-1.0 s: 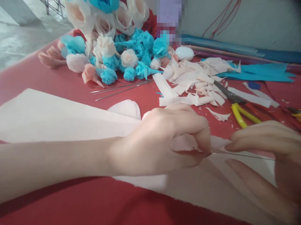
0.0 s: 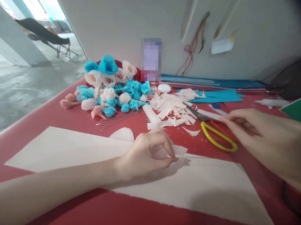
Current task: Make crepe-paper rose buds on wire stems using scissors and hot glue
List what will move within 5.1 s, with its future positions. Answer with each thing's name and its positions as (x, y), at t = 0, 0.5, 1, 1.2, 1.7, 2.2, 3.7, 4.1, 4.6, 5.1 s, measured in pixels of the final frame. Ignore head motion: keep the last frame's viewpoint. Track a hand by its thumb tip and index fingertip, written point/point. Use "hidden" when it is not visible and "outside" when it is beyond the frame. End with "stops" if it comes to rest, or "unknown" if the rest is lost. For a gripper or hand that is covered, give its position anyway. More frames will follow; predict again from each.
pale pink crepe-paper bud on a wire stem: (179, 155) (178, 153) (179, 154) (178, 153) (155, 107) (165, 112) (166, 118) stops
left hand: (177, 159)/(170, 161) (174, 158)/(170, 159) (177, 158)/(170, 160) (175, 152)/(167, 155) (157, 111)/(146, 111) (164, 119)/(151, 120) (168, 125)/(155, 125) stops
right hand: (227, 120)/(228, 123) (231, 112)/(220, 116) (187, 166)/(192, 174) (194, 159)/(201, 172) (223, 119)/(212, 121) (205, 111)/(206, 125) (197, 121)/(205, 123) (199, 117)/(201, 120) (201, 116)/(201, 120) (200, 119)/(202, 121)

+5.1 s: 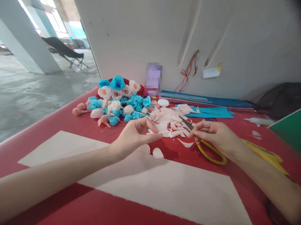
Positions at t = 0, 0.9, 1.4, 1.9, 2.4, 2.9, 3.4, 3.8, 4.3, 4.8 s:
pale pink crepe-paper bud on a wire stem: (162, 131) (163, 132) (165, 141) (172, 156) (177, 151) (177, 158) (175, 152) stops
left hand: (163, 135)/(153, 136) (163, 136)/(153, 137) (165, 146)/(157, 147) (165, 159)/(165, 164) (177, 164)/(178, 151) (178, 166)/(187, 168) (179, 160)/(181, 177) (178, 159)/(182, 172) (178, 164)/(176, 169) (179, 167)/(173, 169)
right hand: (191, 132)/(194, 133) (191, 131)/(191, 132) (206, 122)/(199, 115) (174, 162)/(175, 168) (177, 157)/(176, 165) (176, 165)/(175, 175) (176, 164)/(172, 166) (175, 163)/(171, 168) (175, 167)/(170, 177) (174, 168)/(169, 178)

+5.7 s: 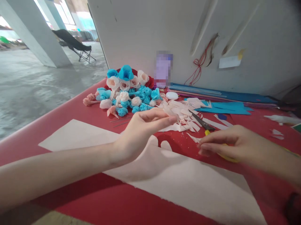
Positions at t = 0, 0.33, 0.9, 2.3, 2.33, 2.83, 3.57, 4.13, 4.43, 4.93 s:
pale pink crepe-paper bud on a wire stem: (171, 114) (168, 112) (174, 124) (213, 118) (212, 118) (210, 120) (235, 104) (250, 100) (250, 103) (250, 110)
left hand: (176, 119)/(175, 126) (174, 117)/(173, 123) (179, 127)/(176, 133) (222, 122)/(217, 128) (221, 122)/(216, 128) (220, 123)/(211, 127) (204, 134)/(199, 137) (207, 120)/(211, 128) (223, 109)/(232, 130) (224, 112)/(228, 122)
right hand: (200, 145)/(200, 154) (217, 129)/(205, 117) (215, 120)/(216, 111) (214, 128)/(201, 123) (213, 128)/(201, 123) (210, 129)/(199, 126) (228, 111)/(216, 113) (244, 108)/(225, 112) unknown

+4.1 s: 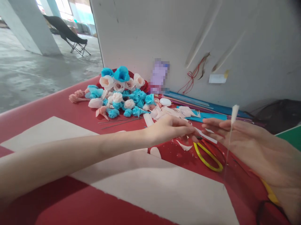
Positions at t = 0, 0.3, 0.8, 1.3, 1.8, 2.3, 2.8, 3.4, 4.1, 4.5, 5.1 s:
pale pink crepe-paper bud on a wire stem: (234, 116) (234, 119) (234, 125) (228, 129) (231, 125) (229, 117) (225, 116) (215, 122) (212, 136) (216, 139) (213, 136)
left hand: (197, 131)/(200, 139) (212, 123)/(219, 143) (212, 126)/(215, 135) (211, 133)/(212, 139) (201, 120)/(197, 128) (184, 124)/(179, 129) (174, 118)/(168, 123) (173, 117)/(168, 115) (219, 149)/(222, 145) (222, 148)/(226, 147) (223, 145)/(225, 143)

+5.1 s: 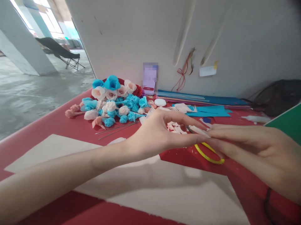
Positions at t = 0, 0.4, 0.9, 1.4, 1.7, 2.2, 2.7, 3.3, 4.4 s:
pale pink crepe-paper bud on a wire stem: (200, 132) (196, 132) (194, 130) (194, 134) (191, 133) (187, 129) (172, 158) (166, 164) (165, 164)
left hand: (208, 140)/(211, 137) (204, 138)/(208, 140) (202, 137)/(206, 139) (202, 139)/(203, 139) (197, 139)/(197, 141) (194, 135)/(191, 138) (177, 163)/(177, 163) (168, 167)/(171, 173) (163, 169)/(165, 169)
right hand: (208, 142)/(191, 139) (206, 146)/(190, 138) (205, 142)/(201, 149) (203, 139)/(209, 155) (198, 140)/(201, 158) (193, 138)/(191, 147) (182, 164)/(188, 176) (176, 171)/(186, 182) (169, 168)/(172, 176)

